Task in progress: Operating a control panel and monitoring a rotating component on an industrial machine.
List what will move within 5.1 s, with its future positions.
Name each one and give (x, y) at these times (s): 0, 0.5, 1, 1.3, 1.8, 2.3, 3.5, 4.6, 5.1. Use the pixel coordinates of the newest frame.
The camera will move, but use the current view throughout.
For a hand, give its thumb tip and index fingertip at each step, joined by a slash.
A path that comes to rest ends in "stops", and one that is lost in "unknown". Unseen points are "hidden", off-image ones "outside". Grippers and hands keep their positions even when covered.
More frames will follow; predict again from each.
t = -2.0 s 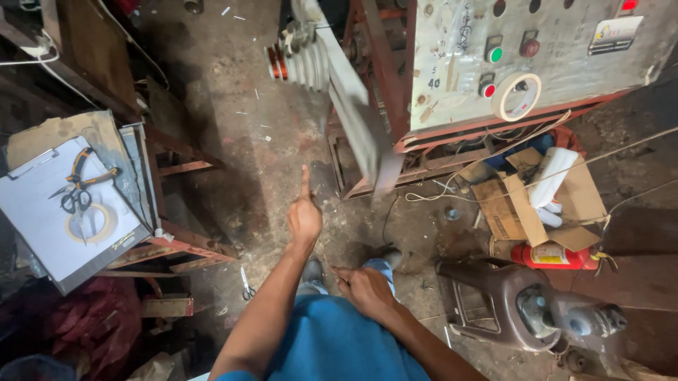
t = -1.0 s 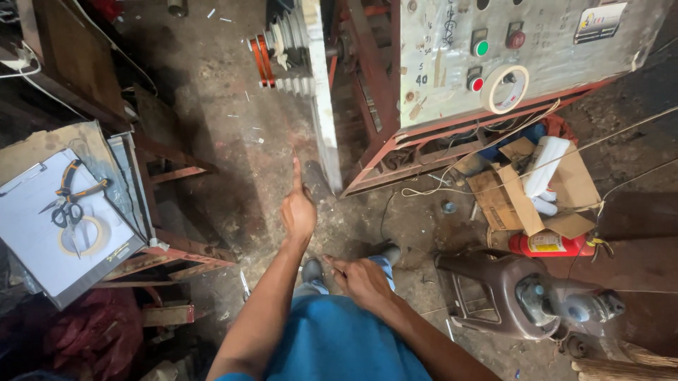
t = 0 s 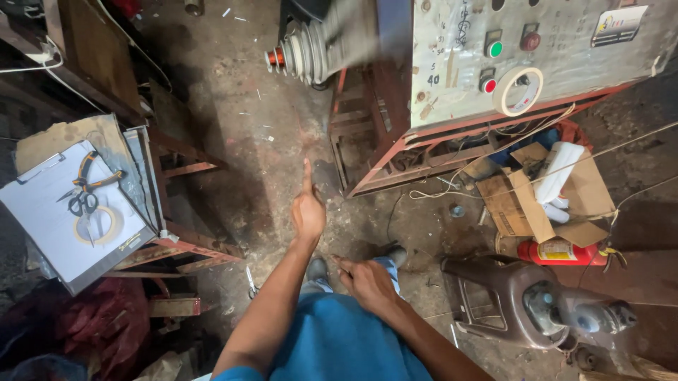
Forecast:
white winding arm with stepped coil formers: (344, 42) (344, 42) (344, 42) (344, 42) (344, 42) (344, 42) (344, 42) (321, 70) (315, 81)
left hand: (313, 191)/(304, 161) (315, 189)/(307, 161) (317, 185)/(311, 157) (317, 186)/(309, 156) (315, 189)/(307, 159) (314, 190)/(307, 159) (314, 191)/(307, 160) (316, 185)/(308, 163) (331, 190)/(327, 164)
right hand: (341, 272)/(331, 257) (342, 271)/(335, 261) (339, 265)/(336, 265) (340, 266)/(335, 261) (337, 268)/(330, 254) (338, 268)/(329, 251) (337, 269)/(330, 256) (358, 214)/(367, 209) (351, 185)/(366, 181)

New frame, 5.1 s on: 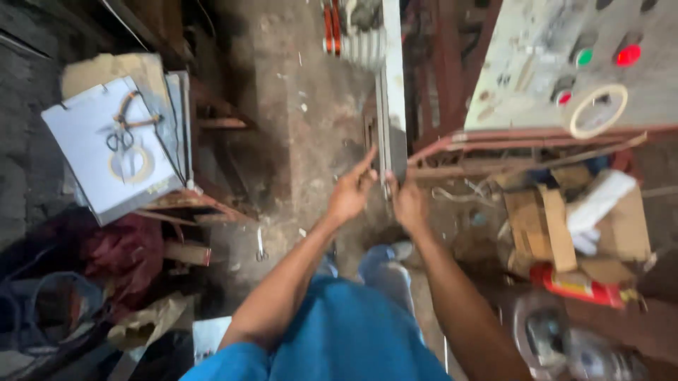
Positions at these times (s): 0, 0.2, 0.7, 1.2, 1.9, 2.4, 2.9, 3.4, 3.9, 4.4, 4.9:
white winding arm with stepped coil formers: (394, 53) (389, 53) (387, 33) (404, 18) (374, 36) (416, 12) (411, 5) (413, 9) (412, 13) (404, 13) (398, 15)
left hand: (371, 172)/(373, 144) (370, 173)/(374, 148) (355, 176)/(360, 155) (375, 178)/(376, 160) (347, 214)/(345, 197) (354, 196)/(350, 180) (341, 187)/(339, 177) (337, 188)/(339, 179) (339, 187)/(338, 183) (332, 189)/(333, 176) (329, 190)/(330, 183)
right hand: (390, 171)/(405, 170) (389, 175)/(404, 170) (387, 173)/(401, 168) (399, 190)/(404, 183) outside outside outside outside outside outside outside

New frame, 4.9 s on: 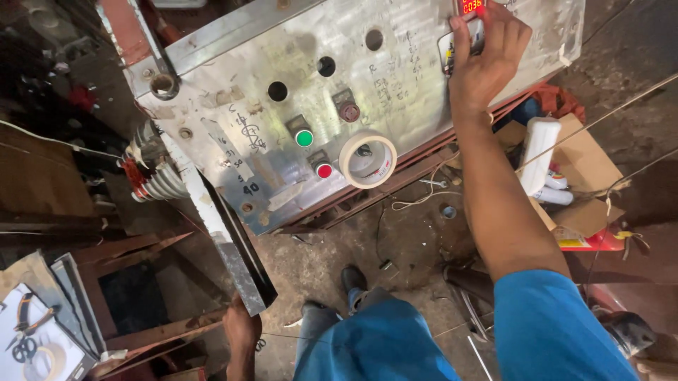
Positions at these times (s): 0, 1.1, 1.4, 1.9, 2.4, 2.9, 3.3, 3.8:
right hand: (457, 22)/(481, 7) (463, 24)/(471, 17) (462, 25)/(477, 14) (464, 25)/(477, 17) stops

